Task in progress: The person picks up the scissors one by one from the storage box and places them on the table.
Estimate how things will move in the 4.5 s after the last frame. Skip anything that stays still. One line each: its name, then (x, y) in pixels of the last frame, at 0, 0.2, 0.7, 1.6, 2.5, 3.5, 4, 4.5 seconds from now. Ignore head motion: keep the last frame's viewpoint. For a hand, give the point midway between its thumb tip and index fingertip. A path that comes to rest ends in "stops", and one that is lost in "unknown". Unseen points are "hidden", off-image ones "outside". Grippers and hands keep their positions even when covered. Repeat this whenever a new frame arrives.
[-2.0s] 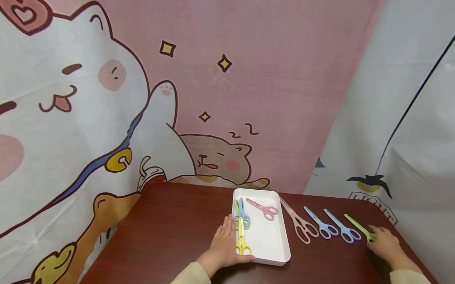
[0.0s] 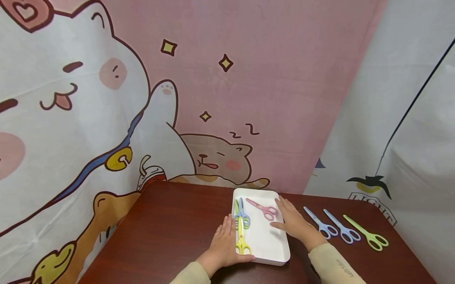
pink scissors: (264, 209) (264, 209) (264, 209) (260, 208) (260, 209) (262, 205) (270, 205) (277, 204)
right hand: (279, 211) (273, 211) (263, 211) (267, 218) (267, 220) (269, 212) (276, 211) (283, 211)

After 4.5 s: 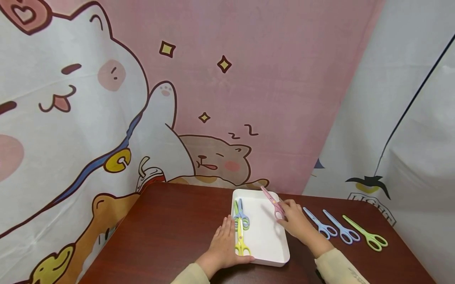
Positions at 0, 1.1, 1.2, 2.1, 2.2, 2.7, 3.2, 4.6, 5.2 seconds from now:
pink scissors: (276, 205) (300, 216) (302, 219) (304, 239) (304, 242) (305, 249) (308, 254) stops
right hand: (283, 212) (308, 225) (310, 228) (313, 251) (313, 254) (313, 262) (315, 268) (313, 257) (296, 235)

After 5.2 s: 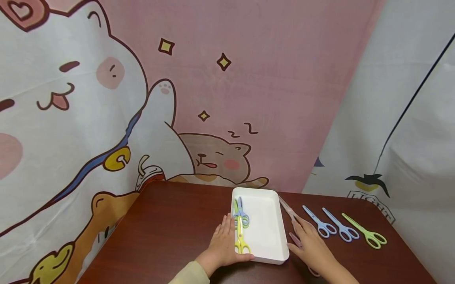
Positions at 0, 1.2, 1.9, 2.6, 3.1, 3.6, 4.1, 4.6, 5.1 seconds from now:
yellow scissors: (241, 238) (241, 238) (241, 236) (247, 232) (252, 231) (255, 225) (261, 219) (269, 217) (279, 215)
right hand: (295, 233) (253, 223) (247, 240) (252, 242) (260, 239) (262, 233) (266, 227) (274, 224) (284, 223)

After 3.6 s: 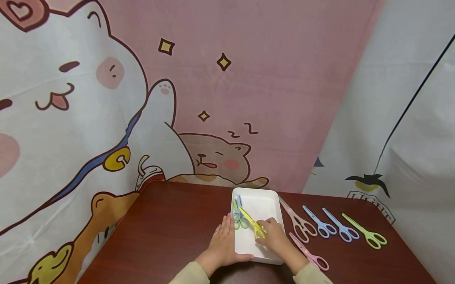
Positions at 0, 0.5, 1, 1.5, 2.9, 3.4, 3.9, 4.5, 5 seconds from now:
yellow scissors: (255, 225) (261, 220) (269, 217) (279, 216) (308, 224) (318, 232) (328, 240) (337, 251) (341, 256)
right hand: (262, 233) (266, 228) (274, 224) (284, 224) (314, 234) (324, 241) (334, 249) (344, 263) (349, 270)

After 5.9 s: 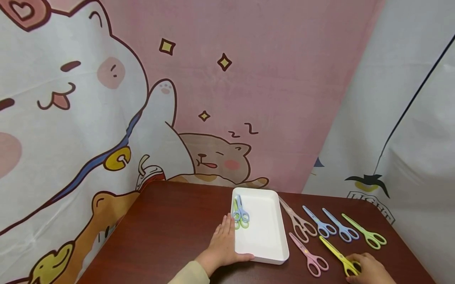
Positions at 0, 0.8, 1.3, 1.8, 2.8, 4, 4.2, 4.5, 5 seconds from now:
right hand: (353, 275) (353, 275) (352, 274) (353, 274) (329, 238) (288, 220) (281, 218) (274, 216) (264, 212)

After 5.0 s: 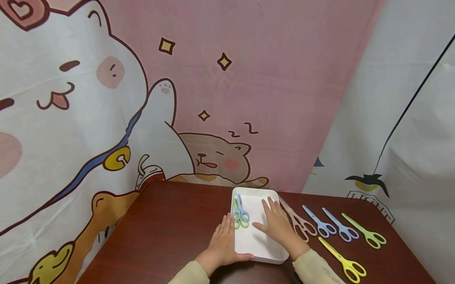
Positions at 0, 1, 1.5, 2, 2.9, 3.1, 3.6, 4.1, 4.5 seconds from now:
light blue scissors: (241, 211) (241, 211) (241, 209) (240, 208) (244, 207) (245, 207) (253, 205) (256, 204) (259, 205)
right hand: (264, 212) (248, 211) (245, 216) (244, 217) (250, 217) (252, 217) (261, 215) (264, 214) (266, 213)

